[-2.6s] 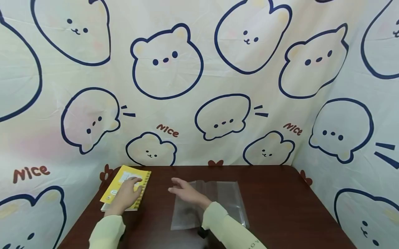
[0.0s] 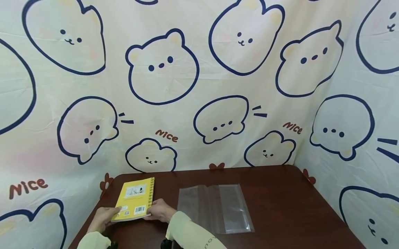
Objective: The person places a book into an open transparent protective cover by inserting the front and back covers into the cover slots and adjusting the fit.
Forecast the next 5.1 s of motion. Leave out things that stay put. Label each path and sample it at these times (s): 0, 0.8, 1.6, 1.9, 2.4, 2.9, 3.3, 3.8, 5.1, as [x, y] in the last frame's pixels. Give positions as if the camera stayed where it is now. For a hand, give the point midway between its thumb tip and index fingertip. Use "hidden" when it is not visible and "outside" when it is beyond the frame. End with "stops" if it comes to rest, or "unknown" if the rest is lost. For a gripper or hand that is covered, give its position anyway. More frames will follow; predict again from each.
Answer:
yellow paperback book: [135, 199] [152, 191] [184, 182] [193, 180] [209, 170] [212, 178] [220, 179] [223, 189] [228, 203]
right hand: [141, 211] [163, 200] [191, 193] [199, 183] [202, 171] [212, 170] [222, 170] [226, 179] [232, 196]

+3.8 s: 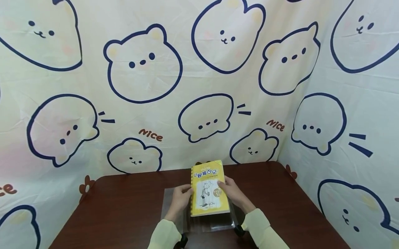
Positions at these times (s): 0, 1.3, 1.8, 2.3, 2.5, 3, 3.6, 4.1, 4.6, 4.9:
yellow paperback book: [209, 188] [213, 201] [213, 198] [214, 196] stops
left hand: [188, 186] [194, 202] [194, 200] [195, 199] [196, 198] [197, 198] stops
right hand: [212, 177] [218, 195] [217, 192] [218, 190] stops

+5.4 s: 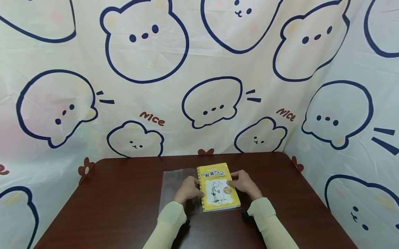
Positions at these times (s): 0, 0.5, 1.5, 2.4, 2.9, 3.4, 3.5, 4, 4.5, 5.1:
yellow paperback book: [218, 186] [218, 186] [217, 185] [215, 186] [216, 188] [213, 187] [212, 187] [208, 186] stops
transparent plastic book cover: [196, 192] [195, 191] [192, 192] [192, 191] [191, 191] [188, 191] [188, 191] [183, 193] stops
left hand: [199, 190] [193, 177] [178, 186] stops
right hand: [224, 179] [223, 179] [221, 167] [209, 165] [199, 164] [189, 169] [187, 171] [181, 177] [182, 179] [184, 182]

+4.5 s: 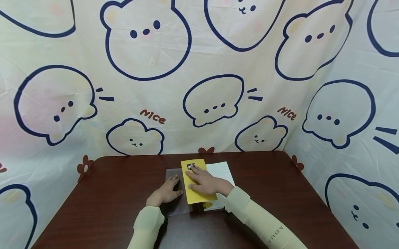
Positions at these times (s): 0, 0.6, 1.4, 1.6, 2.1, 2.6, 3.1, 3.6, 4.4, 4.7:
transparent plastic book cover: [181, 193] [181, 194] [182, 193] [182, 193] [182, 193] [182, 192] [181, 193] [180, 193] [173, 194] [172, 194]

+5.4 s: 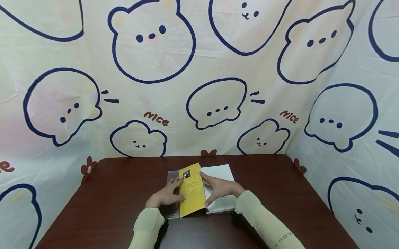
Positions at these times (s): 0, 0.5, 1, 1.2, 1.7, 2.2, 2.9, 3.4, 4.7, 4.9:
transparent plastic book cover: [174, 195] [173, 194] [171, 194] [171, 193] [169, 183] [169, 181] [169, 181] hidden hidden hidden
right hand: [196, 188] [194, 189] [192, 190] [191, 190] [188, 190] [187, 190] unknown

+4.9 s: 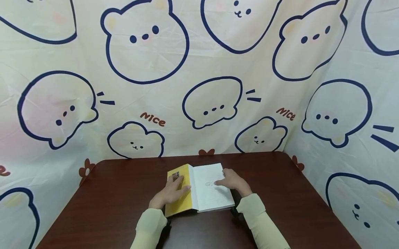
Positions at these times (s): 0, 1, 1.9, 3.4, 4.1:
yellow paperback book: [198, 188] [198, 188] [193, 186] [184, 186] [183, 187]
left hand: [183, 182] [183, 184] [179, 186] [171, 172] [157, 182]
right hand: [215, 177] [219, 180] [207, 164] [192, 162] [197, 162]

